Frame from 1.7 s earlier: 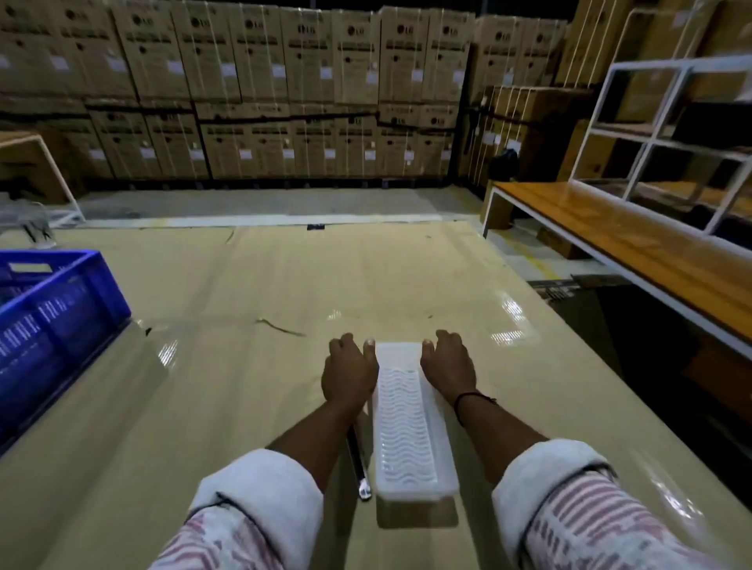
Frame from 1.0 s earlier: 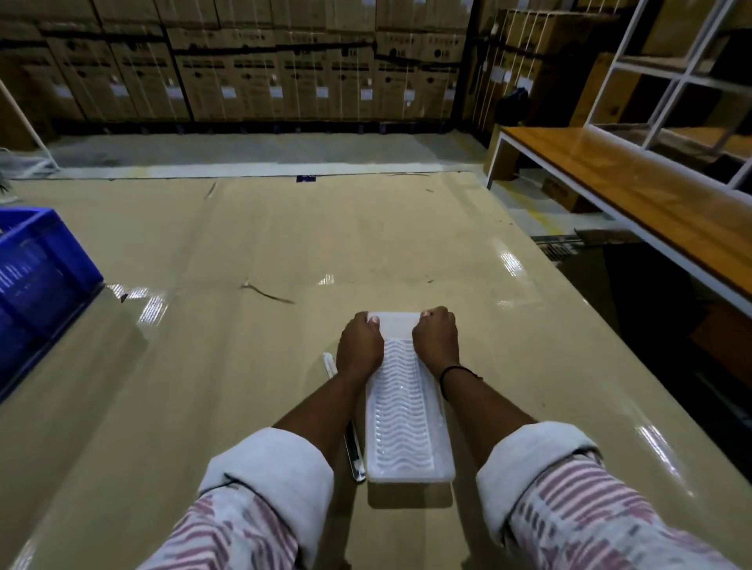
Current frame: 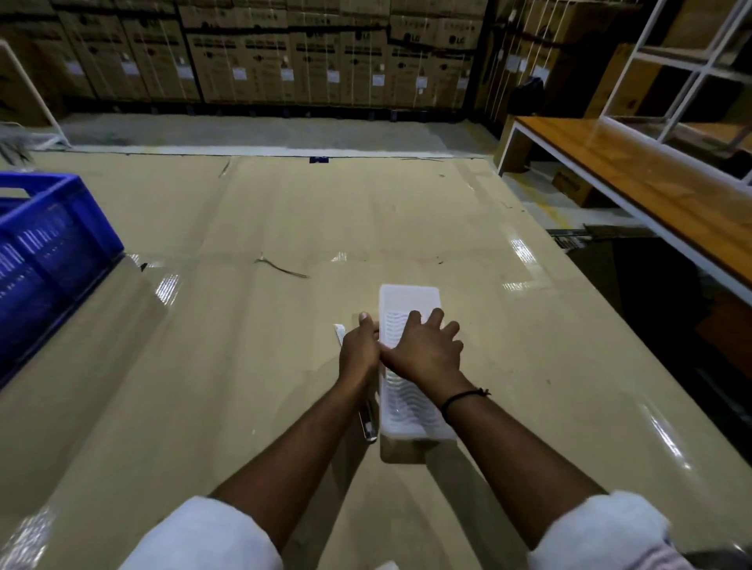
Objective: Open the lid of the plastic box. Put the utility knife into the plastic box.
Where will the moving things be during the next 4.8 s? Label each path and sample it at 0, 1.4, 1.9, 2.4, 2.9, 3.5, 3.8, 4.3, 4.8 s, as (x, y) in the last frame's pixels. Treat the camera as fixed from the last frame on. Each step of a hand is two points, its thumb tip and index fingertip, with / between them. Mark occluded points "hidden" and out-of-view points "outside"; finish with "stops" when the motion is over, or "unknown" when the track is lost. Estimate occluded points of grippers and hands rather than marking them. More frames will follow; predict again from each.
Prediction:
clear plastic box with white wavy insert: (414, 367) (415, 350) (415, 355) stops
translucent plastic lid: (414, 356) (415, 343) (416, 346) (416, 348) (415, 345) (449, 332) (480, 347) (473, 360) (478, 354)
metal utility knife: (363, 402) (363, 402) (363, 402) (363, 402) (363, 402) (363, 402) (363, 402) (357, 382) (356, 381)
left hand: (363, 313)/(397, 329) (379, 312)/(400, 331) (386, 327)/(393, 327) (387, 322)/(396, 332) (381, 316)/(399, 328) (382, 314)/(395, 326) (382, 324)/(396, 329) (373, 376)/(360, 382) (372, 380)/(342, 383)
right hand: (373, 338)/(417, 323) (380, 413)/(400, 367) unknown

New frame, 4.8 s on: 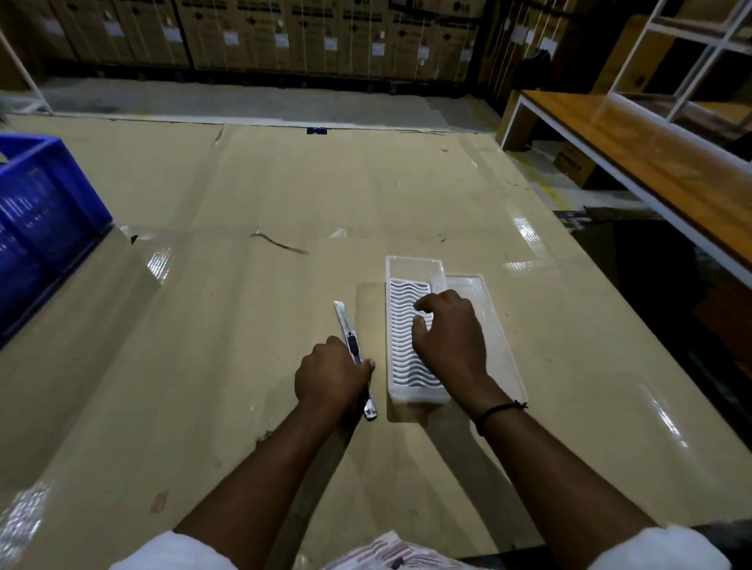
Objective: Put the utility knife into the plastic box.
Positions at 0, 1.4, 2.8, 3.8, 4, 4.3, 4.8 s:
metal utility knife: (356, 358) (346, 360) (409, 295) (412, 303) (410, 301) (412, 300) (409, 290)
left hand: (372, 358)/(342, 361) (350, 353)/(340, 367) (426, 363)/(405, 278) (426, 361)/(403, 279) (425, 354)/(402, 276) (423, 354)/(403, 275) (403, 308)/(411, 299)
right hand: (420, 320)/(417, 306) (358, 335)/(359, 343) (410, 275)/(405, 273) (415, 304)/(411, 263) (415, 308)/(412, 263) (416, 312)/(416, 263) (414, 305)/(414, 261)

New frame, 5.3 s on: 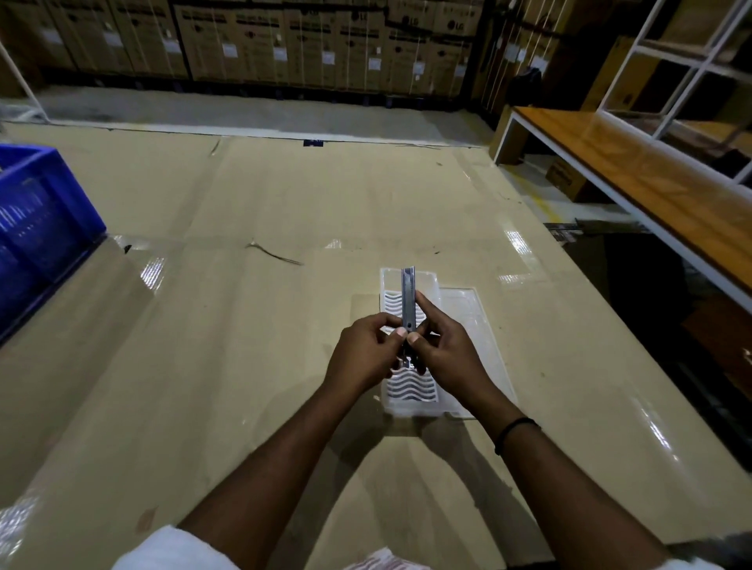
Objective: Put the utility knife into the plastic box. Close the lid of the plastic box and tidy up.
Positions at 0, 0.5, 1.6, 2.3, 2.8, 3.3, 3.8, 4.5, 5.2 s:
translucent plastic lid: (481, 344) (481, 344) (464, 349) (472, 342) (432, 329) (407, 342) stops
metal utility knife: (409, 317) (405, 333) (402, 352) stops
left hand: (401, 327)/(405, 328) (385, 332)/(378, 329) (383, 333)/(379, 342) (378, 340)/(377, 348) (380, 339)/(376, 345) (371, 342)/(374, 346) (378, 336)/(374, 347) (377, 338)/(373, 355) (388, 323)/(379, 285)
right hand: (411, 332)/(416, 287) (393, 346)/(403, 323) (466, 337)/(485, 333) (473, 350)/(478, 352) (416, 338)/(421, 318) (375, 366)/(420, 323) (372, 367)/(417, 326) (422, 346)/(431, 319) (413, 322)/(420, 299)

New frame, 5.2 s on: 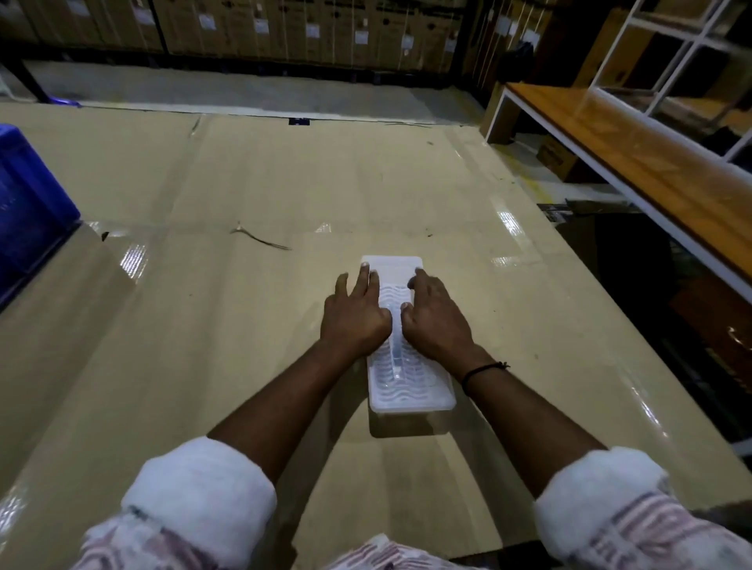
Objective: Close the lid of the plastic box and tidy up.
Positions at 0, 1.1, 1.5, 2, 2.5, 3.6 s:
clear plastic box with white wavy insert: (402, 336) (400, 337) (399, 336) (404, 343) (413, 329) (419, 316)
translucent plastic lid: (402, 329) (400, 330) (399, 329) (403, 336) (413, 322) (419, 309)
left hand: (382, 309)/(372, 270) (379, 311)/(369, 275) (378, 306)/(368, 281) (391, 330)/(386, 318) (399, 317)/(396, 298) (377, 301)/(383, 330)
right hand: (407, 307)/(414, 283) (419, 302)/(418, 294) (412, 313)/(417, 285) (435, 334)/(431, 329) (443, 334)/(441, 309) (453, 326)/(455, 334)

